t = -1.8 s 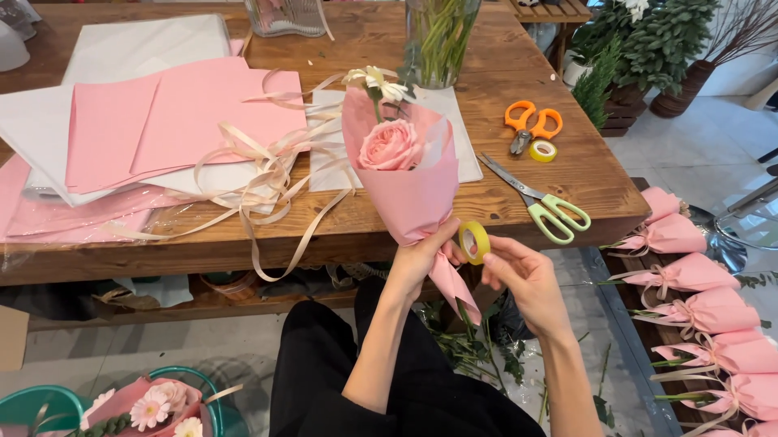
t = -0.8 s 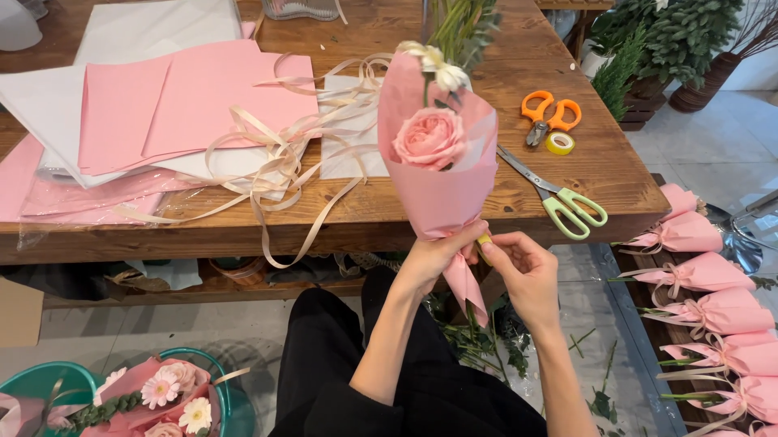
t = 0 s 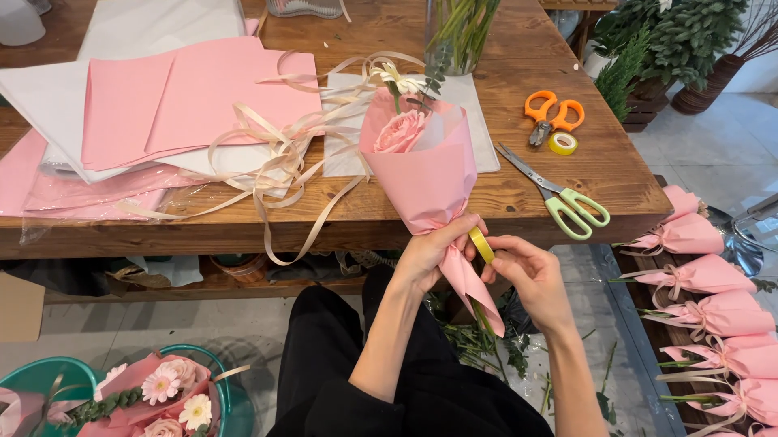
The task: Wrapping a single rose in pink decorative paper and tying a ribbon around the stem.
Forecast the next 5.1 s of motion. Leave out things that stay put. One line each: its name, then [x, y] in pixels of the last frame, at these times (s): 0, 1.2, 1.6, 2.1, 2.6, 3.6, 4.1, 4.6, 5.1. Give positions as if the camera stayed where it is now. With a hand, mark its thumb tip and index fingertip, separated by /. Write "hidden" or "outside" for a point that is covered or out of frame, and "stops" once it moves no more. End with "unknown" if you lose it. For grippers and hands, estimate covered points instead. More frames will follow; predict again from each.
rose bouquet in pink paper: [428, 188] [430, 183] [425, 177] [436, 171] [459, 176] [396, 161] [449, 164] [453, 159] [485, 145]
yellow tape roll: [481, 244] [480, 244] [476, 239] [481, 234] [509, 238] [558, 225] [513, 206] [499, 213] [511, 220]
left hand: [484, 213]/[466, 248] [483, 212]/[466, 246] [480, 204]/[460, 237] [483, 200]/[464, 234] [502, 206]/[486, 246] [457, 191]/[456, 218] [494, 235]/[477, 238] [482, 212]/[466, 237] [477, 233]/[482, 234]
right hand: [493, 258]/[483, 243] [489, 263]/[485, 240] [494, 256]/[506, 209] [496, 243]/[489, 253] [512, 223]/[509, 223] [542, 223]/[536, 220] [471, 218]/[466, 215] [466, 218]/[458, 213] [500, 233]/[487, 210]

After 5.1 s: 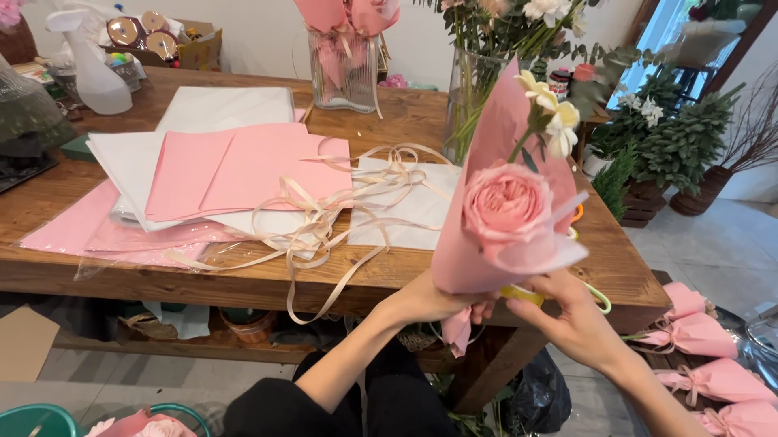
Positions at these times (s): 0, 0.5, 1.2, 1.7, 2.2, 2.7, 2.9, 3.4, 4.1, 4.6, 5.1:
rose bouquet in pink paper: [498, 231] [588, 357] [579, 217] [555, 204] [536, 183] [531, 242] [525, 251] [556, 366] [560, 186] [538, 155] [548, 225]
yellow tape roll: [520, 295] [548, 243] [515, 217] [504, 247] [512, 280] [574, 296] [565, 289] [541, 268] [508, 226] [532, 274] hidden
left hand: [491, 304]/[495, 306] [464, 299]/[455, 300] [484, 223]/[493, 219] [485, 231]/[485, 231] [499, 236]/[491, 237] [509, 291]/[514, 288] [506, 309]/[505, 310] [475, 303]/[473, 308] [483, 215]/[483, 221] [489, 214]/[491, 204] [524, 291]/[540, 262]
right hand: [510, 305]/[499, 285] [522, 225]/[533, 260] [500, 193]/[498, 226] [484, 233]/[490, 257] [495, 266]/[502, 291] [541, 290]/[527, 290] [550, 306]/[536, 308] [532, 263]/[546, 292] [487, 231]/[510, 235] [510, 260]/[512, 287] [558, 276]/[554, 296]

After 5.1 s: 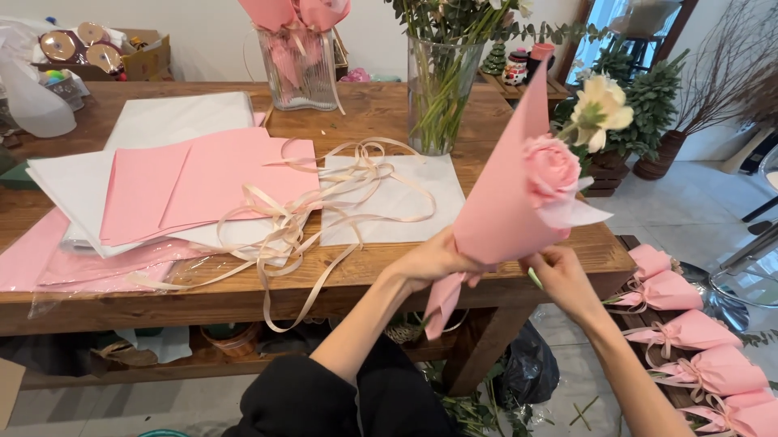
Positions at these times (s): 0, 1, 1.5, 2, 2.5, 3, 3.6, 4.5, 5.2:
rose bouquet in pink paper: [508, 206] [456, 231] [456, 238] [457, 235] [466, 216] [461, 217] [497, 287] [466, 202] [450, 212]
yellow tape roll: hidden hidden hidden hidden [481, 272] [490, 274] [434, 239] [465, 281] [489, 273]
left hand: [492, 273]/[505, 243] [443, 307]/[456, 255] [429, 298]/[445, 241] [426, 294]/[418, 202] [448, 270]/[452, 257] [431, 260]/[440, 256] [420, 301]/[424, 309] [432, 232]/[427, 230] [437, 264]/[447, 255]
right hand: [525, 255]/[523, 275] [444, 298]/[441, 280] [436, 306]/[435, 289] [433, 302]/[434, 283] [445, 273]/[438, 265] [465, 277]/[467, 261] [470, 264]/[438, 264] [461, 285]/[493, 311] [470, 269]/[498, 292]

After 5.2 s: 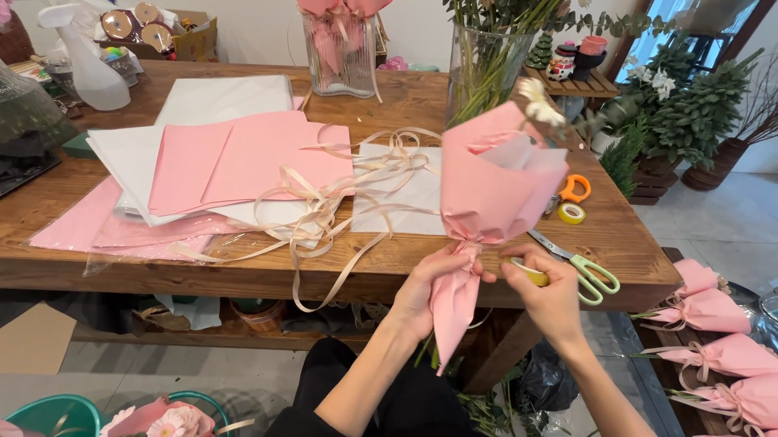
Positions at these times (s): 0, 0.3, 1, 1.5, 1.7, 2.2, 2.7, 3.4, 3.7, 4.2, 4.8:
rose bouquet in pink paper: [486, 206] [482, 208] [483, 202] [483, 202] [484, 200] [479, 201] [475, 200] [454, 196] [462, 197] [480, 206] [496, 213]
yellow tape roll: [528, 272] [521, 264] [523, 234] stops
green-handled scissors: [575, 263] [575, 263] [575, 263] [582, 264] [566, 299] [502, 290] [501, 295] [531, 272] [529, 246] [546, 234] [546, 234]
left hand: [469, 258]/[479, 250] [475, 251]/[478, 254] [488, 226]/[475, 227] [487, 226]/[479, 226] [488, 226]/[480, 225] [484, 225]/[476, 225] [481, 225]/[474, 225] [464, 219]/[459, 222] [468, 227]/[465, 226] [485, 261]/[476, 239] [462, 268]/[461, 267]
right hand: [502, 266]/[530, 292] [492, 263]/[525, 284] [530, 247]/[538, 237] [598, 301]/[599, 265] [584, 336]/[547, 318] [507, 304]/[478, 310] [512, 309]/[477, 313] [520, 293]/[542, 283] [542, 266]/[544, 256] [489, 247]/[489, 242] [483, 276]/[475, 278]

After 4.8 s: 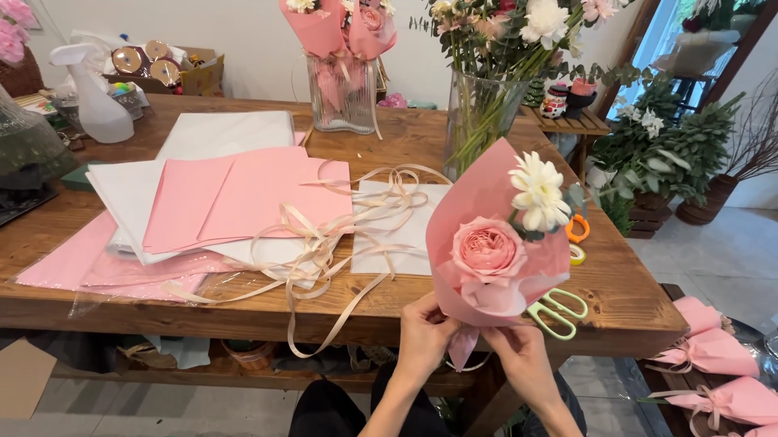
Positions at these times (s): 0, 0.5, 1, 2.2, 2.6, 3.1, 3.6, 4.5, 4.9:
rose bouquet in pink paper: [496, 261] [507, 277] [473, 280] [510, 243] [490, 248] [487, 258] [481, 258] [512, 233] [494, 232]
peach satin ribbon: [315, 245] [315, 245] [315, 245] [315, 245] [316, 263] [380, 191] [344, 230] [366, 218] [339, 244]
left hand: [463, 318]/[461, 318] [453, 371]/[456, 297] [495, 216]/[486, 179] [381, 301]/[350, 293] [327, 311]/[327, 305] [352, 82]/[362, 71] [367, 205]/[384, 211] [420, 185]/[434, 163] [470, 259]/[461, 237]
right hand: [484, 326]/[476, 328] [477, 335]/[479, 325] [472, 335]/[477, 347] [510, 287]/[498, 281] [491, 283]/[480, 277] [483, 290]/[470, 287] [477, 297]/[464, 290] [498, 282]/[486, 262] [487, 269]/[473, 261]

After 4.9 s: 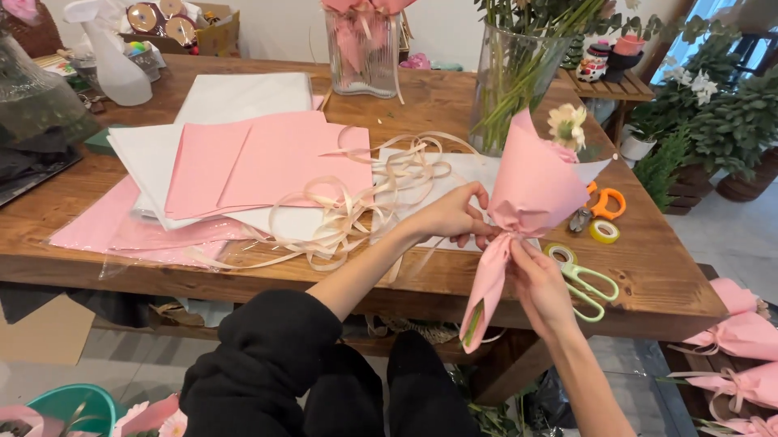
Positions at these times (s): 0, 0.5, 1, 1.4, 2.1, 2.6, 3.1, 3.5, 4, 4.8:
rose bouquet in pink paper: [525, 204] [485, 219] [482, 232] stops
green-handled scissors: [571, 277] [571, 277] [571, 277] [571, 277] [571, 277] [571, 277] [571, 277] [571, 277] [560, 279] [587, 287]
peach satin ribbon: [359, 212] [354, 214] [365, 191] [368, 202] [413, 220] [424, 218] [481, 175] [507, 125] [447, 179] [442, 187]
left hand: [496, 232]/[487, 209] [459, 253]/[451, 224] [348, 168]/[349, 154] [307, 159]/[320, 167] [355, 202]/[365, 208] [372, 152]/[375, 137] [485, 107]/[502, 87] [407, 126]/[402, 137] [457, 159]/[452, 163] [492, 142]/[489, 148]
right hand: [514, 243]/[499, 233] [479, 248]/[469, 247] [480, 251]/[476, 252] [476, 250]/[480, 263] [615, 259]/[663, 233] [685, 232]/[751, 222] [485, 129]/[523, 71] [571, 124]/[618, 78] [560, 306]/[567, 256] [602, 286]/[553, 283]

